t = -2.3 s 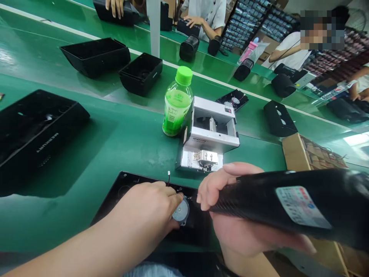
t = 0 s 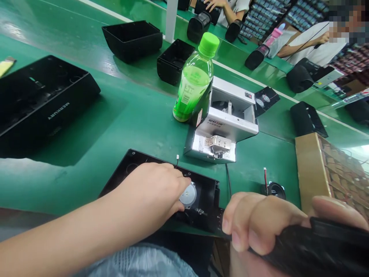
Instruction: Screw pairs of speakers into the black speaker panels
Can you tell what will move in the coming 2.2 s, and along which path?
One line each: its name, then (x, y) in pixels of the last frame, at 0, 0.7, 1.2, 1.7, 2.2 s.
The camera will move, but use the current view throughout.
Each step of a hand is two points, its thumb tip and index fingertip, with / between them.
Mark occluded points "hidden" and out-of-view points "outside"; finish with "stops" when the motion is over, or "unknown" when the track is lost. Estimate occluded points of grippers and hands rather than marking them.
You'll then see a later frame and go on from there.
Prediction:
black electric screwdriver: (300, 245) (278, 261) outside hidden (364, 107)
left hand: (180, 204)/(184, 191) (180, 209)/(185, 191) (179, 208)/(184, 191) (185, 211)/(191, 195) (181, 232)/(180, 201)
right hand: (322, 223)/(328, 210) (278, 251)/(259, 261) (273, 262)/(245, 273) unknown

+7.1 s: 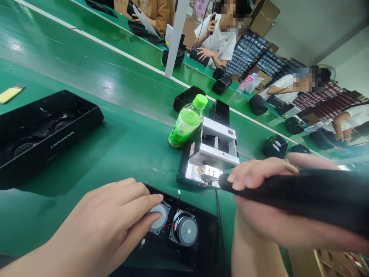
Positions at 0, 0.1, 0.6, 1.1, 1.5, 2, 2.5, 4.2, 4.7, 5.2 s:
black electric screwdriver: (300, 192) (297, 187) (308, 212) (350, 201) (362, 203) (344, 196) (331, 194) (312, 168) (297, 155) (298, 162)
left hand: (154, 207)/(162, 202) (154, 209)/(162, 202) (152, 212)/(160, 205) (219, 220)/(230, 202) (205, 183)/(204, 191) (205, 188)/(199, 189) (221, 183)/(224, 193) unknown

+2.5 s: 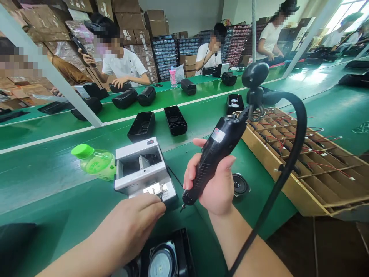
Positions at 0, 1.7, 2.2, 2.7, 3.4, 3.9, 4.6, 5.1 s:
black electric screwdriver: (212, 158) (181, 151) (169, 146) (185, 145) (175, 160) (181, 163) (146, 217) hidden
right hand: (235, 153)/(195, 142) (143, 161)/(161, 143) (136, 163)/(153, 136) (161, 144)/(174, 129) (145, 168)/(165, 146) (147, 171)/(172, 147) unknown

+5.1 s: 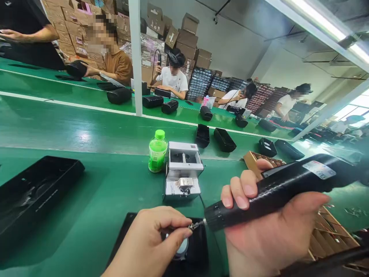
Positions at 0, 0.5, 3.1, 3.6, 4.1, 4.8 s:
black electric screwdriver: (280, 191) (286, 187) (196, 160) (194, 180) (191, 200) (192, 202)
left hand: (189, 229)/(194, 239) (185, 231)/(200, 203) unknown
right hand: (355, 194)/(261, 165) (348, 201)/(265, 164) (210, 160)/(190, 149) unknown

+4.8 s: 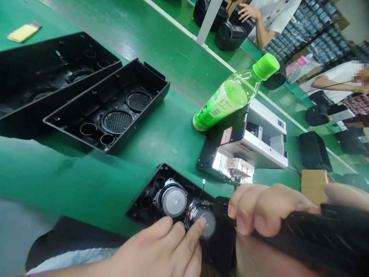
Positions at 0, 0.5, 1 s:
black electric screwdriver: (300, 229) (313, 231) (336, 233)
left hand: (193, 250)/(198, 243) (193, 256)/(200, 244) (197, 259)/(202, 240)

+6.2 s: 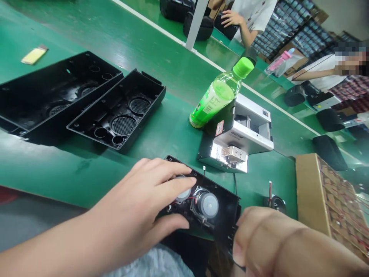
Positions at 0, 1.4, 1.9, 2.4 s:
left hand: (183, 216)/(197, 185) (176, 223)/(183, 196) (183, 204)/(179, 215) (184, 207)/(179, 216)

